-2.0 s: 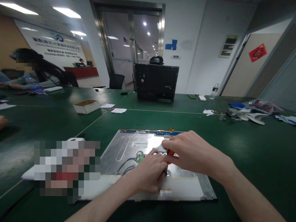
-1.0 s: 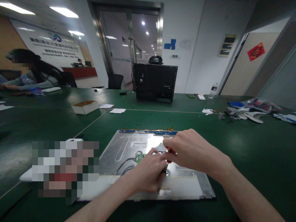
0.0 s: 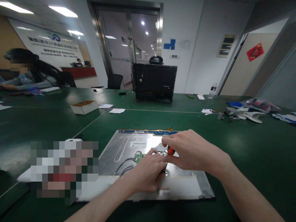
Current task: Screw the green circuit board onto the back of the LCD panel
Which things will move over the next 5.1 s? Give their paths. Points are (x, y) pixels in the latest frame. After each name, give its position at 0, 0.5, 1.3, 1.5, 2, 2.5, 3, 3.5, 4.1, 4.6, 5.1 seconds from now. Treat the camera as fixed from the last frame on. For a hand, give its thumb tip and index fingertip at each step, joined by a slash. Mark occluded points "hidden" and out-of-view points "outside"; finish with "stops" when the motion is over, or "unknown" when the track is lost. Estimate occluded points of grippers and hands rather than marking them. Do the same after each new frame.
right hand: (166, 155)/(169, 151) (166, 155)/(169, 151) (170, 156)/(166, 152) (166, 155)/(167, 150) (166, 154)/(167, 149) (165, 153)/(167, 149) (163, 155)/(165, 151) (163, 156)/(162, 152) (164, 153)/(169, 152) (164, 156)/(167, 156) (166, 153)/(165, 150)

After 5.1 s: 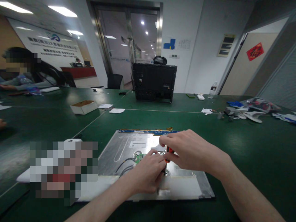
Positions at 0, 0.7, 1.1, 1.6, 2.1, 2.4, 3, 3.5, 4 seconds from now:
orange-handled screwdriver: (169, 153) (168, 154) (168, 156) (168, 157) (168, 159) (169, 156) (169, 156) (167, 156) (167, 158)
right hand: (166, 153)/(165, 150) (165, 155)/(165, 152) (170, 157)/(165, 152) (171, 160)/(163, 152) (170, 163)/(163, 156) (166, 158)/(165, 154) (166, 157)/(165, 154) (169, 159)/(166, 155) (168, 163)/(164, 157)

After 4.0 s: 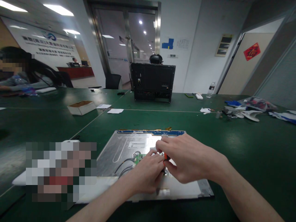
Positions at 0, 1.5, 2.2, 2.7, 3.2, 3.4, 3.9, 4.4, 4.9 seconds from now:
orange-handled screwdriver: (166, 158) (166, 154) (169, 156) (171, 155) (167, 157) (167, 156) (168, 156) (169, 154) (168, 157)
left hand: (162, 175)/(168, 171) (161, 175)/(165, 174) (163, 176)/(167, 173) (161, 177)/(165, 176) (163, 175)/(167, 172) (163, 175)/(167, 173) (164, 174)/(167, 173) (162, 176)/(163, 177) (162, 175)/(168, 172)
right hand: (167, 163)/(163, 157) (163, 157)/(164, 152) (162, 160)/(164, 155) (165, 158)/(165, 149) (165, 161)/(164, 154) (163, 157)/(166, 155) (164, 157)/(166, 155) (164, 155)/(165, 149) (165, 160)/(162, 153)

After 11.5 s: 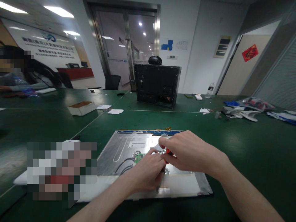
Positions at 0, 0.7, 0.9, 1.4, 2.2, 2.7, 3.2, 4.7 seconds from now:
right hand: (165, 155)/(166, 151) (164, 157)/(165, 150) (166, 154)/(165, 148) (164, 157)/(164, 149) (169, 155)/(167, 152) (167, 157)/(165, 154) (166, 157)/(166, 155) (171, 152)/(170, 149)

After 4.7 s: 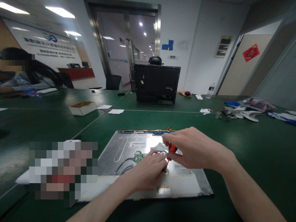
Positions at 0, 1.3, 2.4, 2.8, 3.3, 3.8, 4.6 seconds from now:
orange-handled screwdriver: (172, 150) (182, 171) (204, 149) (215, 148) (233, 148) (240, 159) (227, 142)
LCD panel with green circuit board: (147, 163) (146, 161) (190, 157) (200, 155) (210, 152) (212, 152) (220, 149)
left hand: (162, 173)/(164, 174) (119, 181)/(122, 160) (169, 181)/(167, 158) (184, 178)/(180, 157) (199, 174)/(190, 153) (204, 172)/(194, 152) (197, 152)/(193, 146)
right hand: (172, 152)/(170, 149) (179, 170)/(179, 167) (199, 148)/(201, 151) (211, 147)/(212, 150) (226, 148)/(226, 150) (235, 160)/(234, 162) (221, 144)/(224, 148)

